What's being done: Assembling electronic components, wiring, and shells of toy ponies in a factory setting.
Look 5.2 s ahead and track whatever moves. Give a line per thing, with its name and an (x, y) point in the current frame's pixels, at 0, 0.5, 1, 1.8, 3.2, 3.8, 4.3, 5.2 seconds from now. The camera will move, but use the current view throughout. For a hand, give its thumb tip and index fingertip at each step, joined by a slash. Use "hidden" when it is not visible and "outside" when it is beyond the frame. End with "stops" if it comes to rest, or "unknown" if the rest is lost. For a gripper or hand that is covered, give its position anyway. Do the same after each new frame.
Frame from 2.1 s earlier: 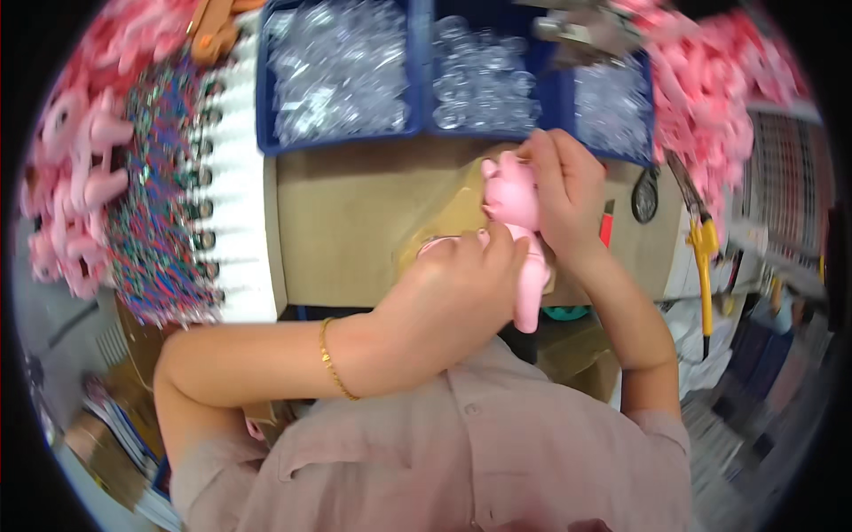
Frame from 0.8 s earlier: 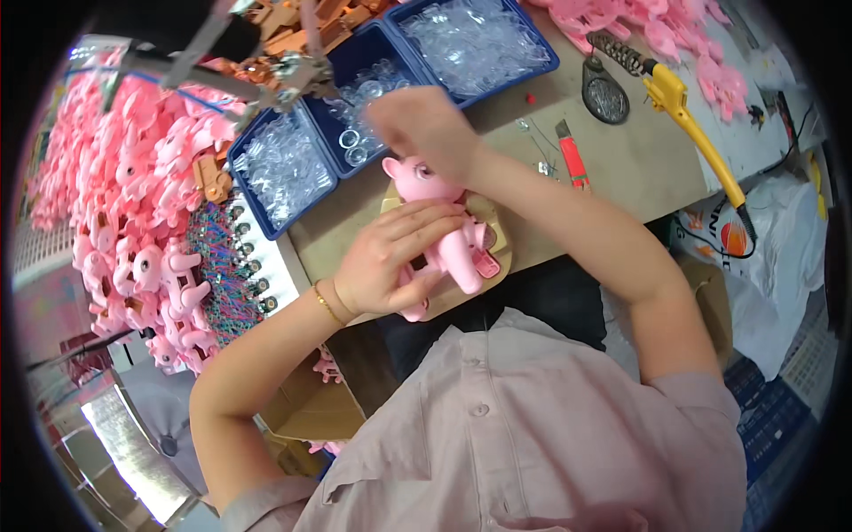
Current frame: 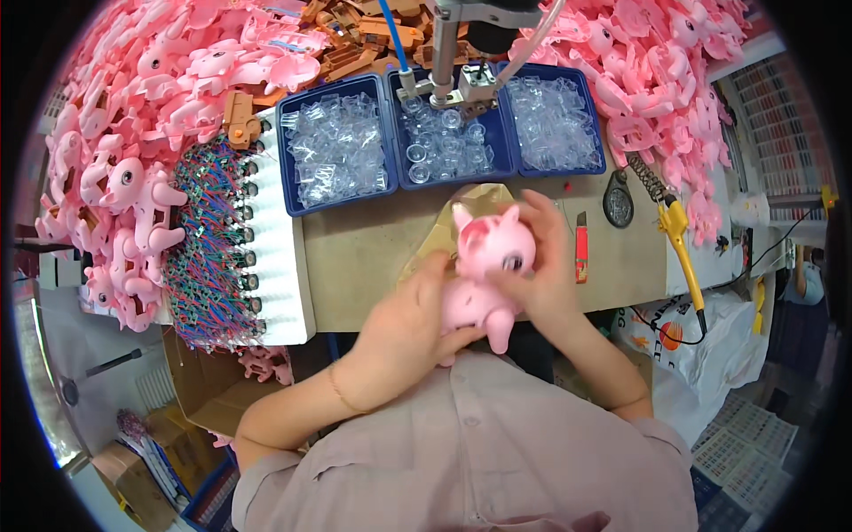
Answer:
pink toy pony: (482, 279) (499, 313) (516, 298) (493, 318) (484, 356) (488, 354) (340, 371) hidden
left hand: (477, 326)/(446, 267) (477, 323)/(474, 260) (493, 327)/(469, 298) (471, 375)/(433, 288) (484, 395)/(489, 351) (489, 379)/(499, 353) (331, 434)/(346, 358) (215, 355)/(203, 357)
right hand: (482, 267)/(513, 195) (614, 294)/(509, 275) (566, 279)/(516, 248) (618, 338)/(594, 229) (510, 389)/(473, 343) (512, 365)/(478, 346) (441, 325)/(428, 334) (556, 75)/(559, 78)

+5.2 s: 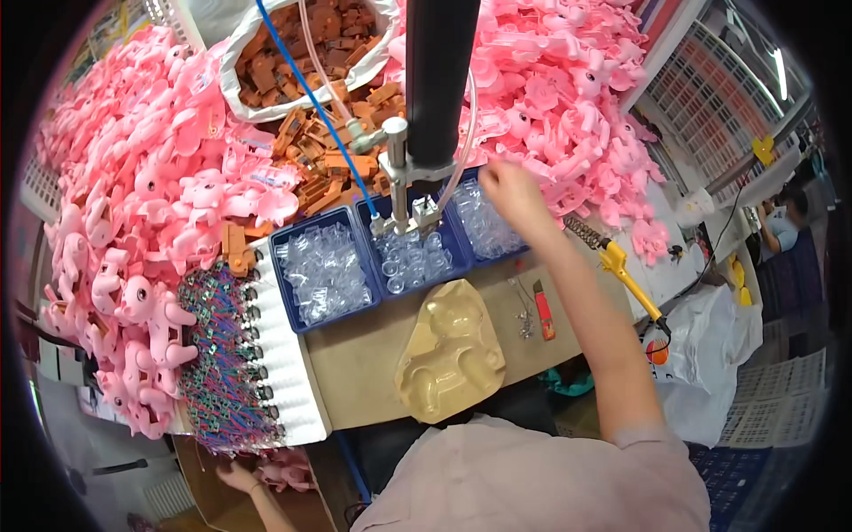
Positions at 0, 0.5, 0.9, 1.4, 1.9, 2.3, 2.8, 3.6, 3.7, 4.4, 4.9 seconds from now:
pink pony half shell: hidden hidden hidden (508, 305) (459, 334) (452, 338) stops
orange gearbox module: hidden hidden hidden (262, 203) (400, 378) (428, 341) (444, 361) (449, 350) (456, 369) (465, 352) (465, 352)
left hand: (229, 463)/(217, 464) (314, 237)/(307, 223) (363, 188)/(346, 198) (264, 217)/(262, 216) (368, 368)/(404, 366) (386, 331)/(428, 339) (428, 373)/(431, 354) (448, 377)/(432, 343) (445, 392)/(438, 351) (423, 389)/(411, 369) (222, 405)/(218, 406)
right hand: (488, 175)/(491, 176) (438, 153)/(429, 147) (489, 128)/(480, 122) (545, 323)/(538, 300) (463, 368)/(443, 333) (454, 326)/(437, 306) (468, 371)/(458, 308) (477, 356)/(480, 330) (485, 369)/(478, 330) (484, 344)/(484, 298) (518, 331)/(507, 320)

